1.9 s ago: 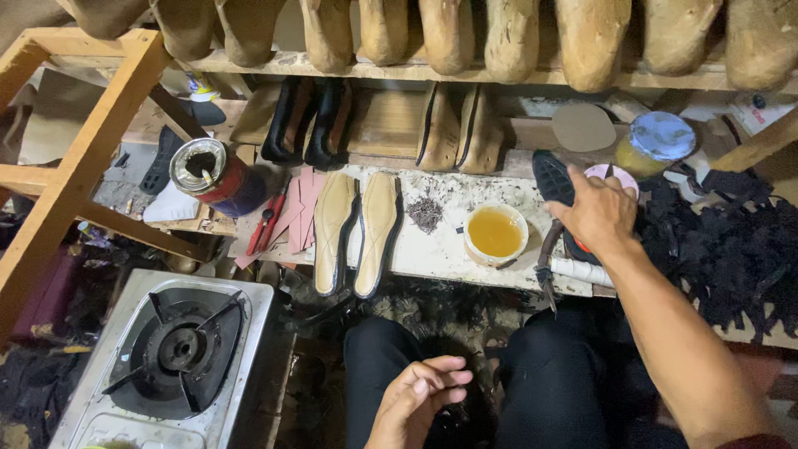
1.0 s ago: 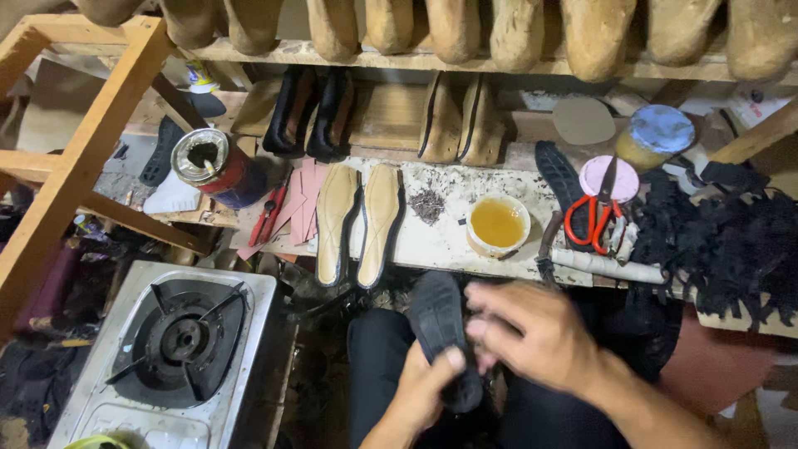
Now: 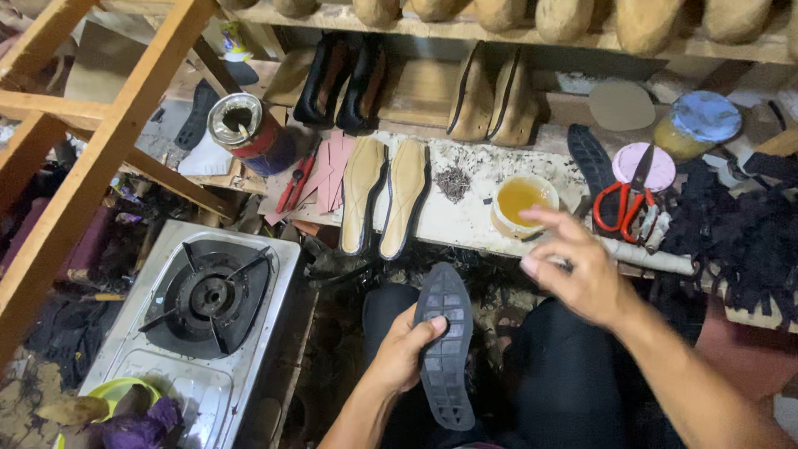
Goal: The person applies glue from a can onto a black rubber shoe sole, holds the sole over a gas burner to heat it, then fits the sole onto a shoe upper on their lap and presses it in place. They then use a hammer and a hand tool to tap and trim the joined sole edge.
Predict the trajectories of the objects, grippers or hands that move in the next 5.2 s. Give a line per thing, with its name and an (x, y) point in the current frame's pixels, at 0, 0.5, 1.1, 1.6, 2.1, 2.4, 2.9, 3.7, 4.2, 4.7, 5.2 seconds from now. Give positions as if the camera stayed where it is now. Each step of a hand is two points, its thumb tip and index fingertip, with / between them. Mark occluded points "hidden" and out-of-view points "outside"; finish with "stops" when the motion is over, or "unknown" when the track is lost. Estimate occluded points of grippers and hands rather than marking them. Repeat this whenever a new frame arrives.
black rubber shoe sole: (445, 345) (467, 361) (465, 320) (467, 332) (454, 328) (459, 332) (446, 321) (456, 316) (444, 284) (447, 307) (476, 322)
left hand: (441, 324)/(455, 308) (466, 346)/(485, 322) (453, 296)/(461, 282) (461, 350)/(473, 314) (449, 339)/(461, 306) (455, 351)/(469, 314) (443, 341)/(447, 306) (449, 334)/(463, 289) (450, 301)/(450, 272) (442, 350)/(459, 324) (473, 331)/(476, 291)
right hand: (526, 274)/(526, 267) (526, 307)/(495, 291) (495, 362)/(494, 315) (505, 335)/(486, 313) (500, 340)/(483, 336) (502, 313)/(480, 297) (523, 255)/(514, 231) (507, 345)/(475, 336) (507, 337)/(479, 329) (528, 307)/(542, 237) (496, 252)/(507, 218)

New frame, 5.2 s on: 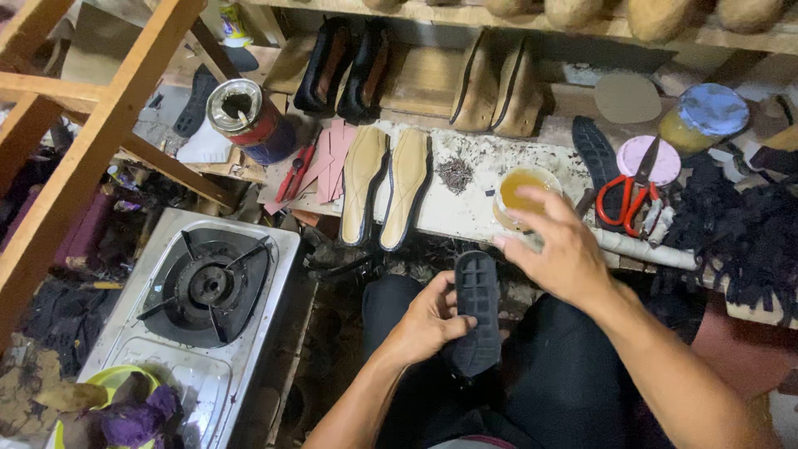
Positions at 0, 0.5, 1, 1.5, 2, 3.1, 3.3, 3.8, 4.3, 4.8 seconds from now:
black rubber shoe sole: (476, 314) (455, 319) (469, 320) (461, 312) (452, 321) (463, 307) (449, 294) (461, 287) (470, 279) (457, 262)
left hand: (473, 324)/(477, 284) (450, 317)/(458, 274) (463, 327)/(475, 279) (459, 330)/(460, 282) (450, 333)/(456, 287) (463, 332)/(466, 277) (450, 325)/(451, 268) (462, 313)/(455, 256) (478, 304)/(466, 250) (485, 326)/(456, 261)
right hand: (498, 245)/(509, 211) (523, 248)/(526, 242) (518, 281)/(491, 262) (521, 240)/(519, 220) (524, 256)/(527, 254) (504, 326)/(483, 297) (514, 326)/(484, 311) (514, 325)/(494, 310) (522, 309)/(498, 294) (509, 317)/(518, 258)

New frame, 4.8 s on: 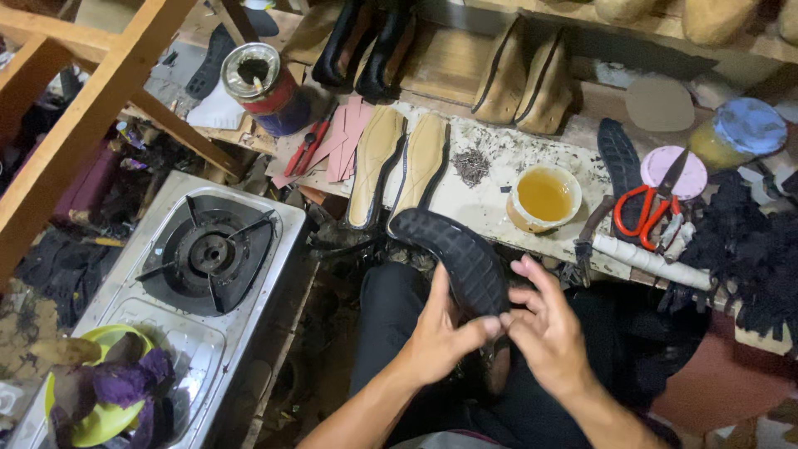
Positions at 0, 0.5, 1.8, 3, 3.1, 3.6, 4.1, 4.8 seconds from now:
black rubber shoe sole: (464, 258) (447, 336) (450, 326) (461, 300) (460, 301) (444, 278) (76, 21) (66, 62)
left hand: (486, 326)/(463, 257) (416, 320)/(462, 289) (378, 289)/(462, 271) (375, 273)/(464, 248) (375, 274)/(461, 248) (364, 265)/(423, 221) outside (311, 263)/(284, 213)
right hand: (510, 319)/(526, 261) (510, 273)/(505, 233) (471, 324)/(467, 293) (458, 388)/(437, 344) (469, 373)/(452, 328) (508, 333)/(497, 300) (500, 345)/(495, 320) (603, 182)/(622, 157)

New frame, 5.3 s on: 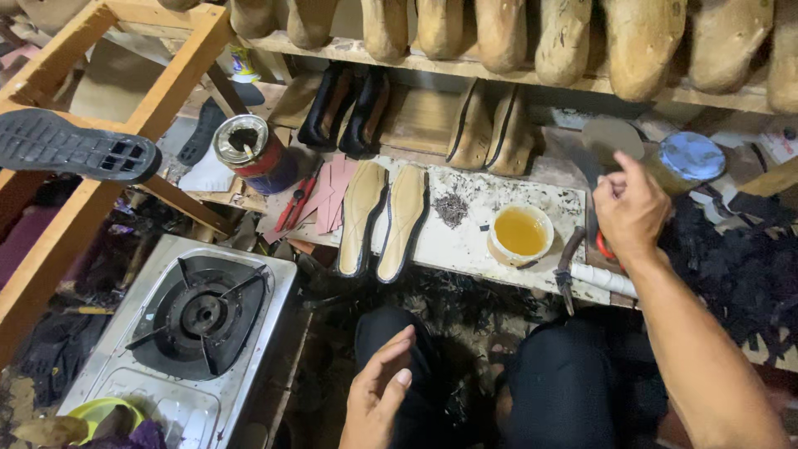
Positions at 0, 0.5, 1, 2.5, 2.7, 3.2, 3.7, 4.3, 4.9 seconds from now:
black rubber shoe sole: (592, 172) (448, 317) (431, 369) (463, 347) (462, 357) (450, 340) (419, 330) (433, 341) (448, 318)
left hand: (406, 373)/(410, 343) (474, 368)/(474, 321) (420, 353)/(438, 353) (462, 371)/(473, 341) (459, 374)/(473, 338) (451, 361)/(463, 325) (417, 338)/(423, 312) (435, 371)/(443, 321) (448, 340)/(450, 297)
right hand: (595, 171)/(607, 143) (481, 334)/(484, 298) (515, 263)/(529, 244) (498, 362)/(490, 332) (506, 355)/(479, 330) (501, 361)/(477, 352) (512, 333)/(501, 319) (512, 286)/(522, 281) (500, 360)/(478, 347)

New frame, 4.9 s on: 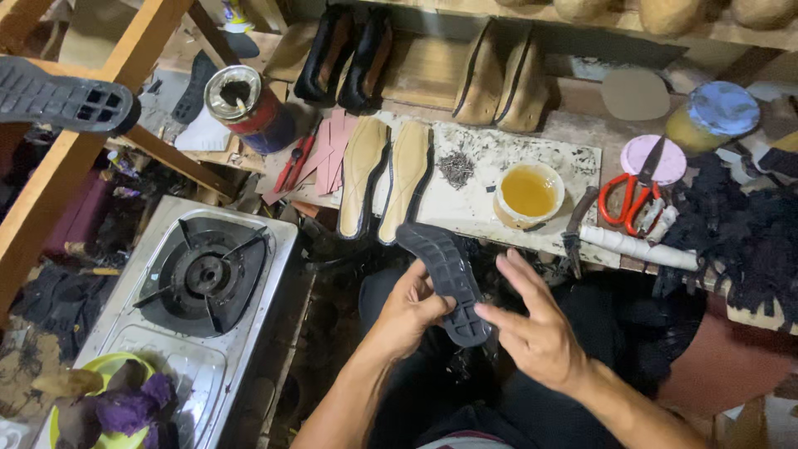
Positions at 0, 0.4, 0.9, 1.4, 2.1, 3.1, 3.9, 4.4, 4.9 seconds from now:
black rubber shoe sole: (450, 281) (436, 263) (484, 326) (444, 314) (466, 324) (459, 314) (466, 319) (465, 302) (460, 287)
left hand: (449, 303)/(453, 260) (463, 304)/(448, 256) (444, 341)/(473, 314) (440, 317)/(444, 286) (460, 321)/(472, 281) (457, 323)/(462, 286) (458, 345)/(476, 297) (461, 328)/(466, 276) (458, 317)/(459, 262)
right hand: (502, 323)/(480, 310) (488, 322)/(492, 280) (521, 295)/(524, 222) (513, 238)/(530, 208) (519, 283)/(491, 260) (506, 237)/(521, 194) (514, 313)/(479, 294) (503, 328)/(482, 302) (514, 321)/(485, 300)

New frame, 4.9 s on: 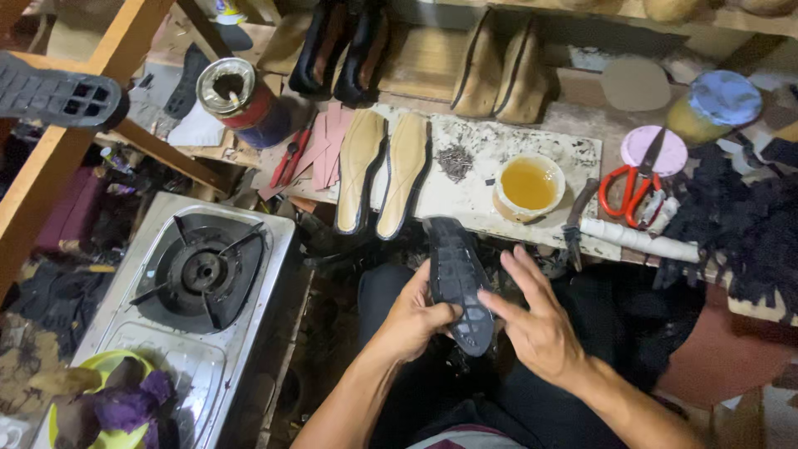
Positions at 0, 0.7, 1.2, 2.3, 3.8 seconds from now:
black rubber shoe sole: (459, 282) (465, 279) (457, 265) (436, 340) (452, 330)
left hand: (457, 312)/(458, 257) (466, 301)/(464, 254) (483, 337)/(466, 275) (369, 294)/(451, 276) (402, 277)/(466, 272)
right hand: (513, 315)/(484, 294) (516, 307)/(490, 290) (501, 319)/(517, 255) (463, 349)/(460, 311) (470, 327)/(458, 304)

